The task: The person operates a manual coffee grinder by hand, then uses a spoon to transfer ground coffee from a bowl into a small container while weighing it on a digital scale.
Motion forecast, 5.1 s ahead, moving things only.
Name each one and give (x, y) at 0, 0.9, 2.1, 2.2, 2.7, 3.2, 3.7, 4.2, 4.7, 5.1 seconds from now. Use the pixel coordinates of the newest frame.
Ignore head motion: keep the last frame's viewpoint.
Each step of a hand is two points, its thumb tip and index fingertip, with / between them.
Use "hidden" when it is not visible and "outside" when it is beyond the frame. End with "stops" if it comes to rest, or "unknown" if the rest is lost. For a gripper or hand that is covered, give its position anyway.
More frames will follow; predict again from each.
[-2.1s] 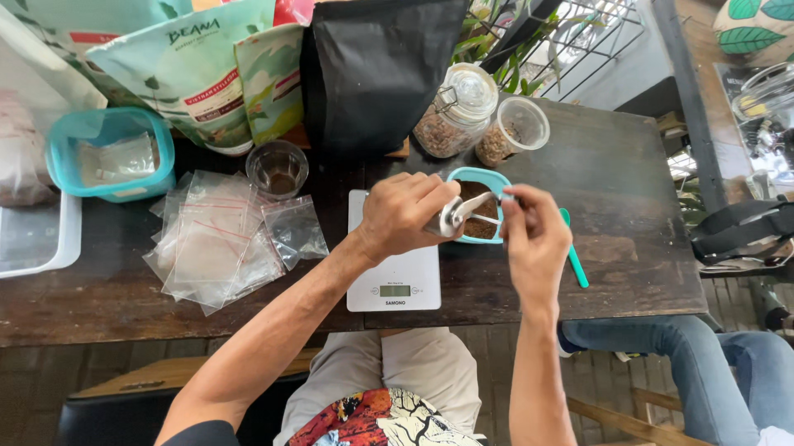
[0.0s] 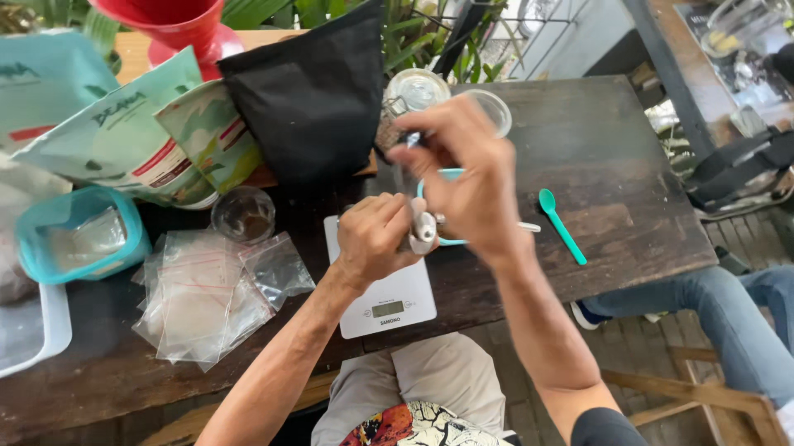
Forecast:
silver manual coffee grinder with crank: (419, 227) (437, 225) (420, 236) (419, 237) (408, 222) (407, 221) (406, 218) (417, 228) (413, 223) (408, 211)
left hand: (438, 229)/(411, 210) (444, 232)/(426, 211) (415, 223)/(405, 228) (402, 213)/(401, 204) (425, 218)/(429, 209) (417, 211)/(425, 212) (417, 217)/(419, 210) (434, 239)/(432, 216) (433, 232)/(424, 220) (429, 212)/(415, 202)
right hand: (390, 150)/(399, 132) (373, 282)/(377, 253) (373, 252)/(362, 230) (383, 191)/(372, 166) (524, 231)/(527, 181) (465, 269)/(473, 208) (474, 220)/(475, 165) (418, 154)/(411, 117) (465, 175)/(486, 162) (453, 293)/(459, 273)

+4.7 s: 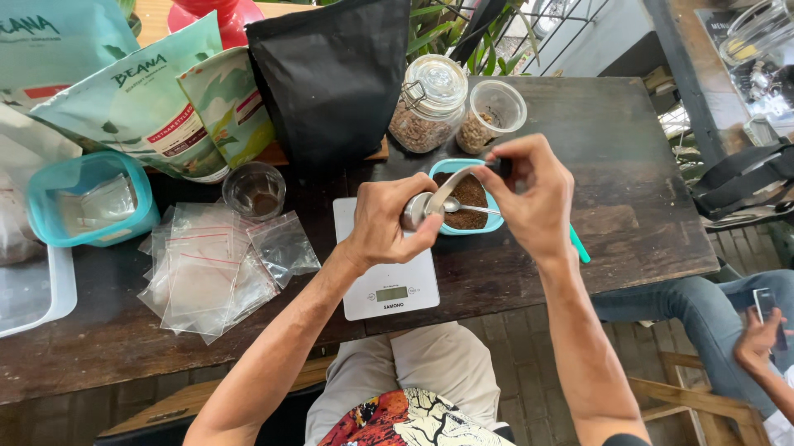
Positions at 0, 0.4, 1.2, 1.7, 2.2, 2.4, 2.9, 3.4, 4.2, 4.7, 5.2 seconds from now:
silver manual coffee grinder with crank: (421, 211) (416, 198) (409, 200) (431, 208) (412, 209) (413, 208) (418, 214) (413, 207) (417, 227) (406, 206) (408, 231)
left hand: (441, 220)/(432, 208) (437, 201)/(424, 190) (424, 193)/(413, 188) (421, 196)/(419, 199) (428, 200)/(413, 194) (427, 201)/(413, 196) (418, 204)/(409, 208) (430, 200)/(411, 197) (425, 213)/(412, 215) (417, 193)/(406, 190) (422, 205)/(416, 205)
right hand: (476, 165)/(497, 153) (457, 282)/(464, 262) (469, 194)/(476, 186) (373, 266)/(376, 237) (464, 199)/(469, 188) (431, 288)/(439, 274) (350, 202)/(345, 192) (467, 217)/(465, 208) (385, 158)/(381, 151) (436, 270)/(433, 264) (346, 219)/(339, 212)

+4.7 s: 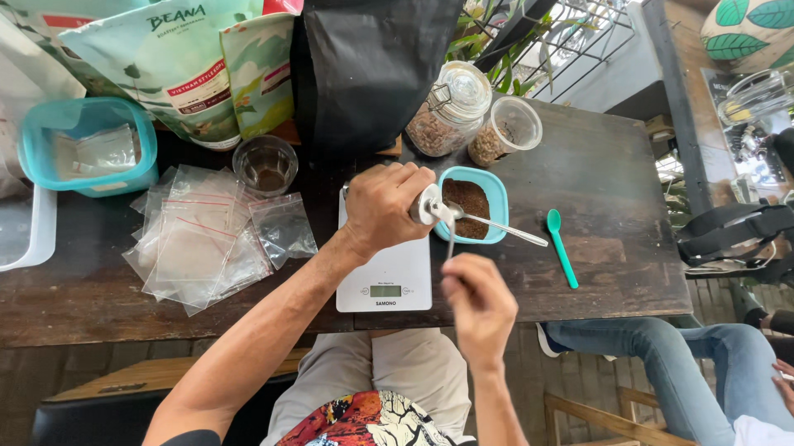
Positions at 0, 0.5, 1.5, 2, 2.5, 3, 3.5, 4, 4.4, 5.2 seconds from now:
silver manual coffee grinder with crank: (426, 204) (430, 228) (436, 209) (436, 202) (433, 202) (448, 212) (452, 215) (481, 215) (450, 238) (446, 232)
left hand: (437, 194)/(427, 189) (441, 206)/(434, 206) (452, 206)/(449, 207) (440, 198)/(444, 201) (430, 190)/(439, 197) (453, 200)/(457, 209) (464, 237)/(463, 206) (468, 272)/(471, 247) (469, 240)/(463, 222) (459, 223)/(446, 217)
right hand: (445, 272)/(444, 266) (381, 203)/(376, 196) (523, 274)/(511, 237) (501, 279)/(499, 208) (459, 257)/(481, 198) (500, 263)/(501, 231) (491, 306)/(487, 275) (411, 243)/(406, 213) (518, 181)/(512, 168) (389, 199)/(385, 178)

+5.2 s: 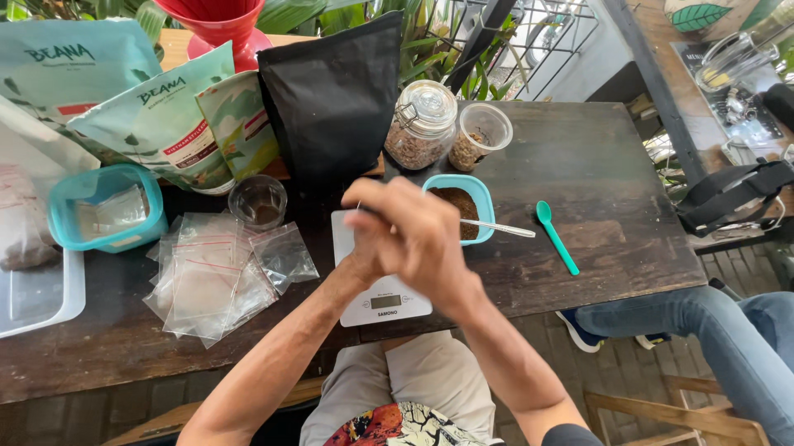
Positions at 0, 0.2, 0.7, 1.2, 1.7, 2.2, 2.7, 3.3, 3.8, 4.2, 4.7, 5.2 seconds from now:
silver manual coffee grinder with crank: (421, 239) (419, 237) (411, 225) (411, 225) (411, 225) (410, 225) (412, 239) (410, 225) (417, 229) (414, 235) (411, 226) hidden
left hand: (436, 229)/(423, 226) (437, 228)/(427, 221) (421, 213)/(418, 209) (393, 225)/(407, 223) (425, 214)/(418, 207) (423, 216)/(417, 207) (419, 220)/(409, 226) (419, 211)/(413, 207) (427, 223)/(419, 217) (420, 212)/(410, 224) (421, 210)/(411, 208) (425, 222)/(414, 219)
right hand: (350, 216)/(344, 198) (426, 147)/(418, 138) (404, 315)/(404, 290) (329, 225)/(326, 209) (465, 187)/(449, 166) (366, 342)/(362, 286) (380, 186)/(391, 89) (430, 308)/(461, 237) (321, 312)/(325, 219) (424, 176)/(442, 96) (401, 341)/(428, 270) (311, 246)/(323, 144)

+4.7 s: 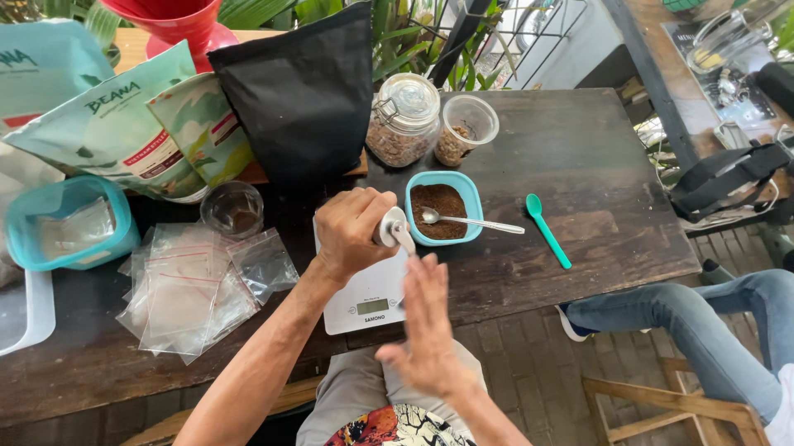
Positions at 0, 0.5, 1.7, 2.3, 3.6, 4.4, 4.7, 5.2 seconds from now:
left hand: (400, 210)/(390, 208) (406, 222)/(394, 219) (406, 214)/(396, 215) (420, 218)/(407, 215) (423, 220)/(411, 214) (296, 218)/(283, 144) (418, 219)/(407, 217) (410, 223)/(406, 217)
right hand: (382, 349)/(409, 275) (279, 256)/(286, 146) (276, 290)/(275, 191) (455, 205)/(469, 149) (465, 198)/(466, 157) (342, 202)/(316, 153) (445, 159)/(442, 122) (377, 333)/(374, 300)

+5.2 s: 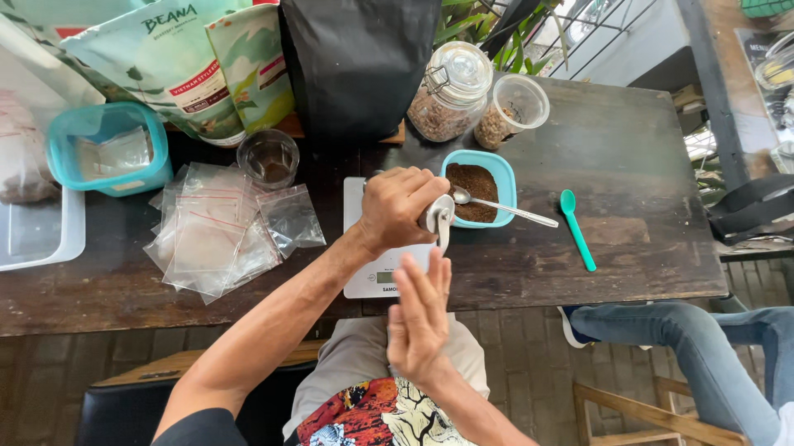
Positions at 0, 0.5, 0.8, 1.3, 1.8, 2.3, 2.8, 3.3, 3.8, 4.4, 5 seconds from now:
left hand: (445, 201)/(442, 194) (433, 196)/(425, 197) (442, 191)/(436, 190) (448, 195)/(437, 192) (446, 203)/(424, 204) (438, 185)/(435, 187) (456, 196)/(442, 192) (444, 198)/(428, 202) (434, 185)/(431, 183) (451, 209)/(436, 208) (437, 180)/(434, 185)
right hand: (397, 306)/(401, 273) (413, 139)/(411, 81) (498, 159)/(506, 120) (382, 299)/(382, 263) (421, 116)/(439, 59) (481, 232)/(497, 195) (348, 276)/(329, 226) (432, 109)/(444, 49) (469, 247)/(493, 206) (378, 185)/(385, 118) (488, 225)/(512, 184)

